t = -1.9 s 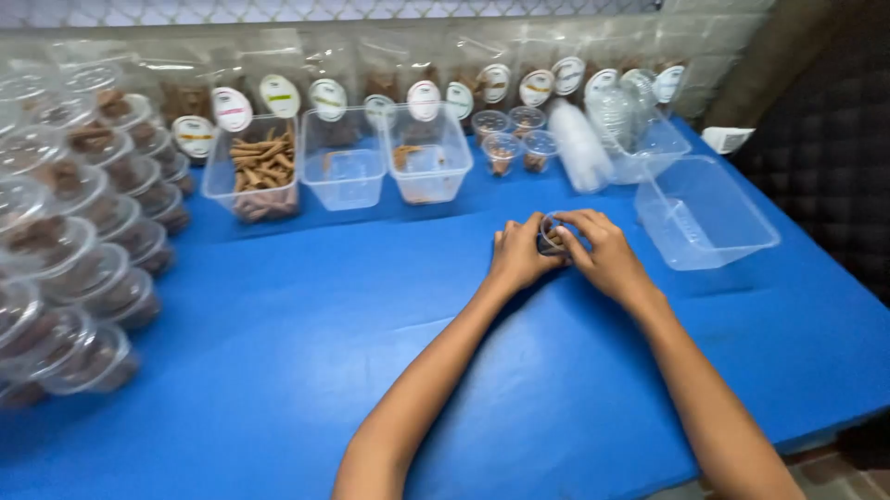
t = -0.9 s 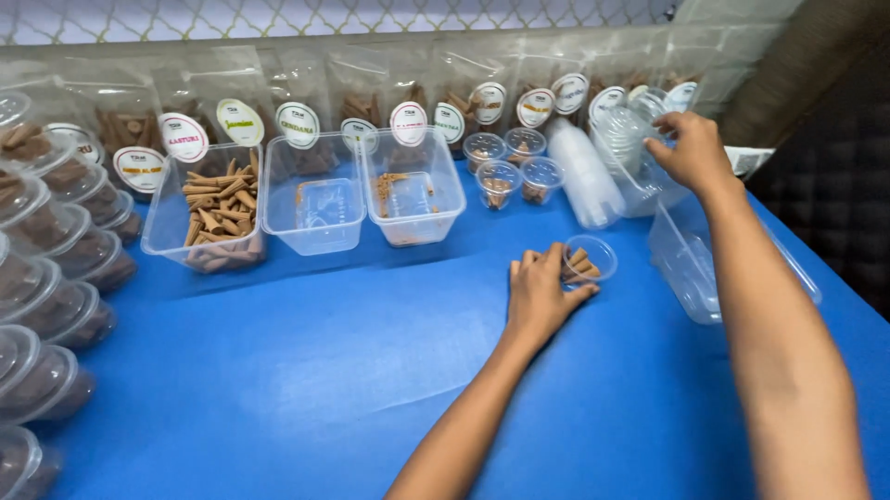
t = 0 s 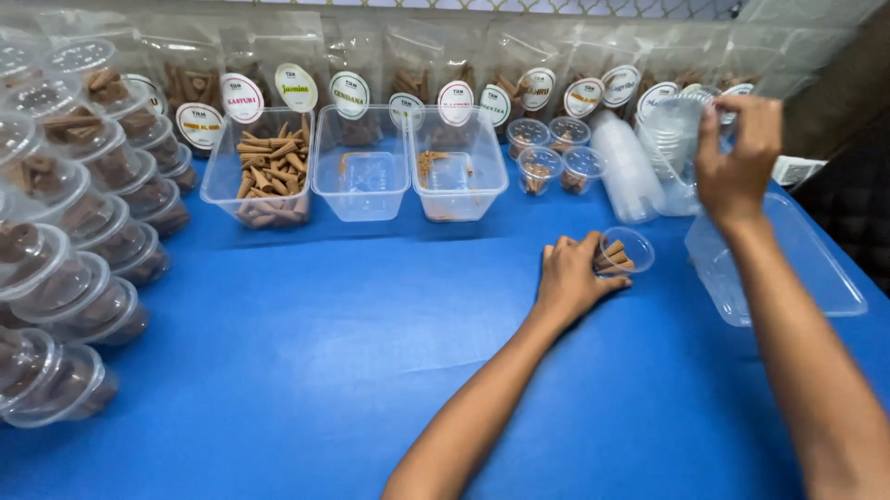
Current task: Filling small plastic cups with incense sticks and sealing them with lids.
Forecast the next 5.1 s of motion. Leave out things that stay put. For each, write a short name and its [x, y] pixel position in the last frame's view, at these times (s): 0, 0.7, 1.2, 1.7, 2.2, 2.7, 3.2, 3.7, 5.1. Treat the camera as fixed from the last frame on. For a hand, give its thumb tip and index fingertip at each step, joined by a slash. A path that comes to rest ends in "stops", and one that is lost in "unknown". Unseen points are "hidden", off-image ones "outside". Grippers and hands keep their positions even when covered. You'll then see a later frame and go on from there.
small clear plastic cup with incense cones: [620, 256] [608, 278] [614, 295] stops
round clear plastic lid: [706, 108] [668, 252] [652, 262] [654, 224] [662, 238] [669, 256] [652, 263] [650, 263] [690, 240]
left hand: [631, 285]/[606, 248] [603, 312]/[600, 262] [648, 264]/[639, 227] [650, 221]/[640, 217] [662, 228]/[656, 225] [669, 238]/[663, 236] [665, 251]/[662, 251] [685, 264]/[675, 260] [640, 315]/[627, 207]
right hand: [713, 105]/[715, 110] [694, 252]/[683, 260] [682, 245]/[677, 245] [650, 251]/[633, 263] [688, 242]/[654, 259] [709, 237]/[672, 259] [683, 244]/[662, 273] [682, 249]/[655, 274] [702, 239]/[703, 236]

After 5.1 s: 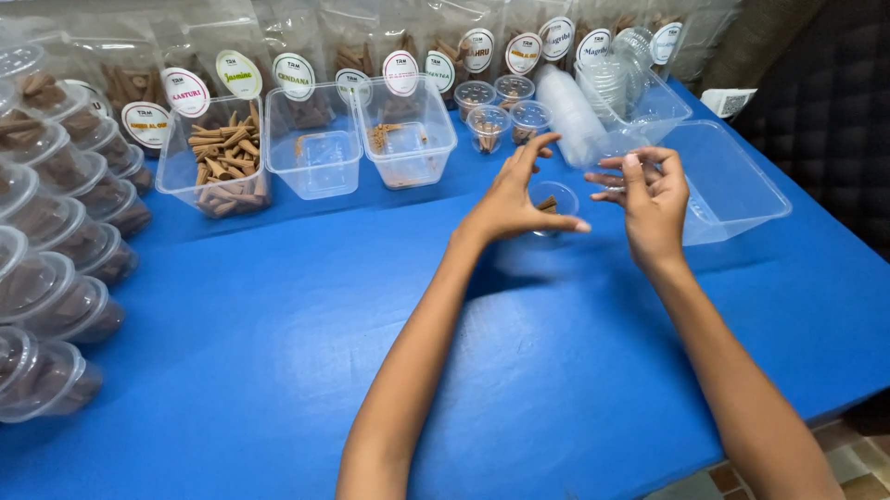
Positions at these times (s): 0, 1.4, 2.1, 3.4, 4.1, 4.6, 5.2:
small clear plastic cup with incense cones: [551, 207] [537, 208] [534, 215] [546, 195] [572, 185] [581, 182] [583, 177]
round clear plastic lid: [622, 158] [541, 202] [539, 207] [550, 182] [571, 179] [581, 177] [583, 172]
left hand: [584, 233]/[561, 136] [553, 230]/[538, 160] [549, 237]/[539, 165] [566, 212]/[542, 167] [571, 172]/[564, 161] [584, 168]/[577, 156] [581, 171]/[562, 151]
right hand: [630, 155]/[632, 153] [541, 223]/[531, 192] [536, 223]/[528, 196] [568, 191]/[571, 196] [587, 179]/[588, 171] [598, 173]/[599, 179] [593, 176]/[607, 183]

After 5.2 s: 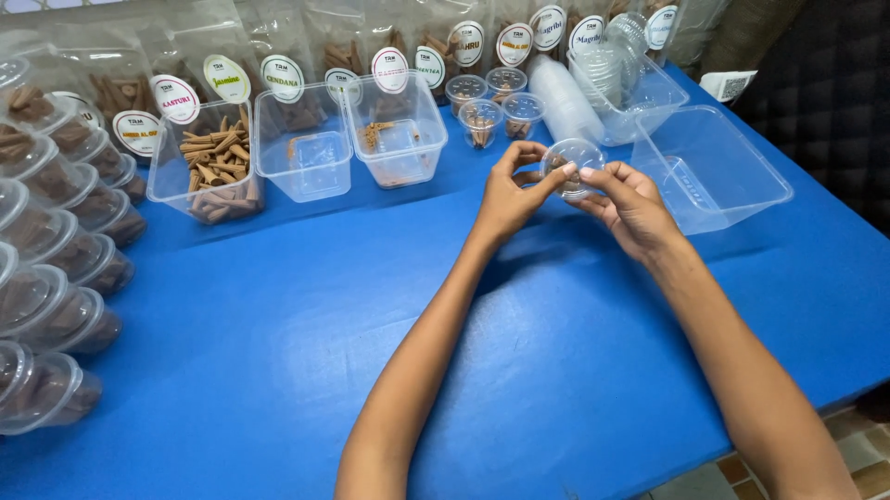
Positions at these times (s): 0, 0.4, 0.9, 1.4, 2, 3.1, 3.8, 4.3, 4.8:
small clear plastic cup with incense cones: [572, 172] [570, 175] [569, 177] [565, 178] [552, 190] [495, 156] stops
round clear plastic lid: [573, 167] [570, 170] [570, 172] [565, 174] [550, 186] [497, 144] stops
small clear plastic cup: hidden hidden hidden hidden hidden hidden hidden [583, 135] [585, 167]
left hand: [570, 166]/[551, 146] [569, 165]/[549, 147] [567, 164]/[548, 151] [565, 162]/[551, 155] [561, 162]/[554, 158] [511, 155]/[484, 137] [576, 146]/[563, 139] [577, 141]/[576, 133] [574, 155]/[569, 143]
right hand: [583, 170]/[597, 177] [579, 174]/[596, 176] [568, 182]/[588, 183] [563, 188]/[579, 183] [565, 189]/[575, 181] [524, 206]/[523, 185] [602, 180]/[614, 158] [605, 178]/[614, 158] [560, 184]/[575, 163]

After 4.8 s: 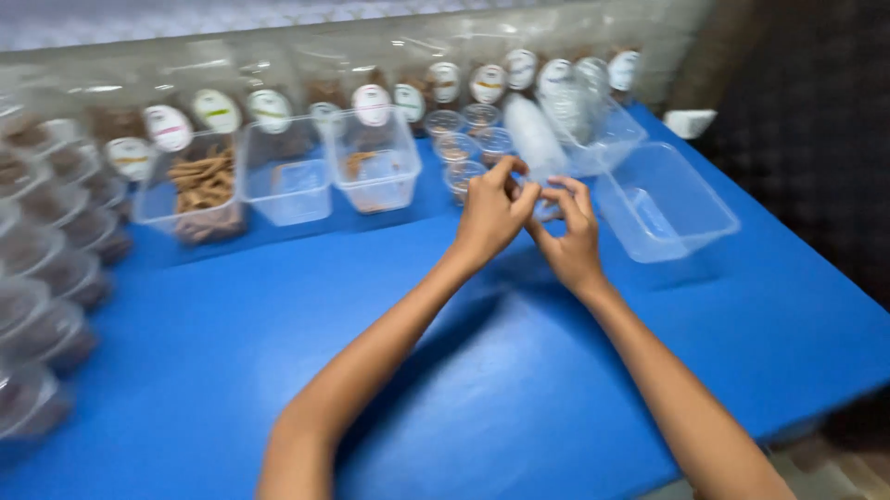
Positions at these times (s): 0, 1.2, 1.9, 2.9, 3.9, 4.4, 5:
small clear plastic cup: [544, 199] [208, 271] [218, 276] [209, 280] [218, 274] [214, 273] [209, 281]
left hand: [532, 187]/[528, 177] [228, 294]/[196, 273] [236, 304]/[209, 276] [232, 298]/[203, 272] [236, 299]/[210, 272] [233, 300]/[204, 272] [229, 300]/[201, 273]
right hand: [522, 214]/[535, 195] [259, 273]/[221, 245] [229, 182]/[233, 177] [220, 279]/[206, 272] [188, 212]/[177, 214] [183, 212]/[176, 203] [196, 273]/[186, 275]

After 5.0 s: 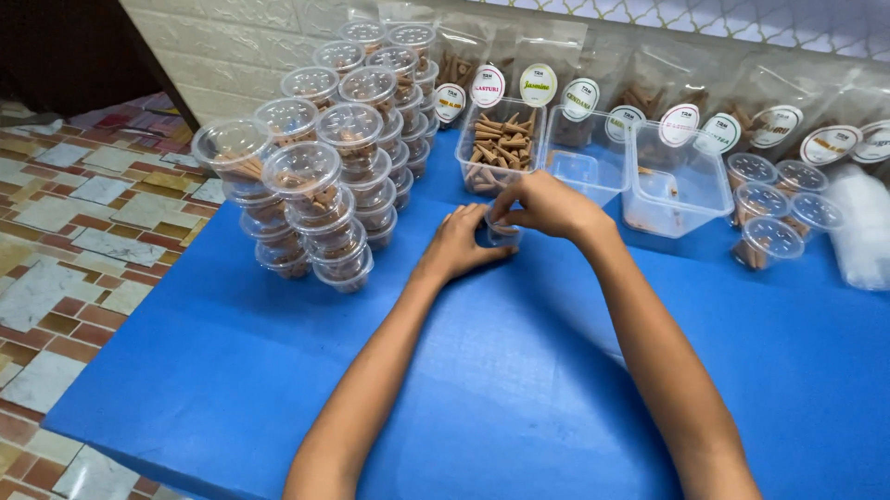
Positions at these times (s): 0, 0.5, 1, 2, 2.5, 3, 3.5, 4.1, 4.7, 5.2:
brown incense cone: hidden hidden hidden hidden [498, 190] [502, 213] [505, 217] hidden hidden hidden
right hand: [503, 221]/[494, 218] [502, 227]/[498, 228] [506, 221]/[504, 226] [486, 161]/[488, 152] [512, 200]/[502, 189] [506, 217]/[509, 208] [511, 219]/[492, 213] [503, 220]/[501, 209] [496, 230]/[497, 223] [503, 232]/[497, 229]

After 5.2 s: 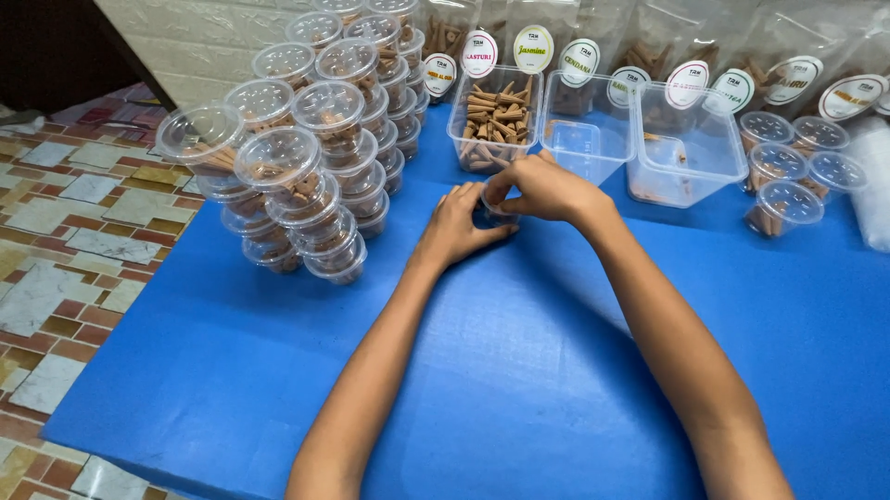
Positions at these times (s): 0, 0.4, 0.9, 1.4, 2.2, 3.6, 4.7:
right hand: [502, 211]/[496, 207] [494, 207]/[490, 204] [507, 212]/[504, 209] [507, 146]/[506, 141] [487, 139]/[489, 133] [498, 142]/[492, 131] [506, 148]/[493, 138]

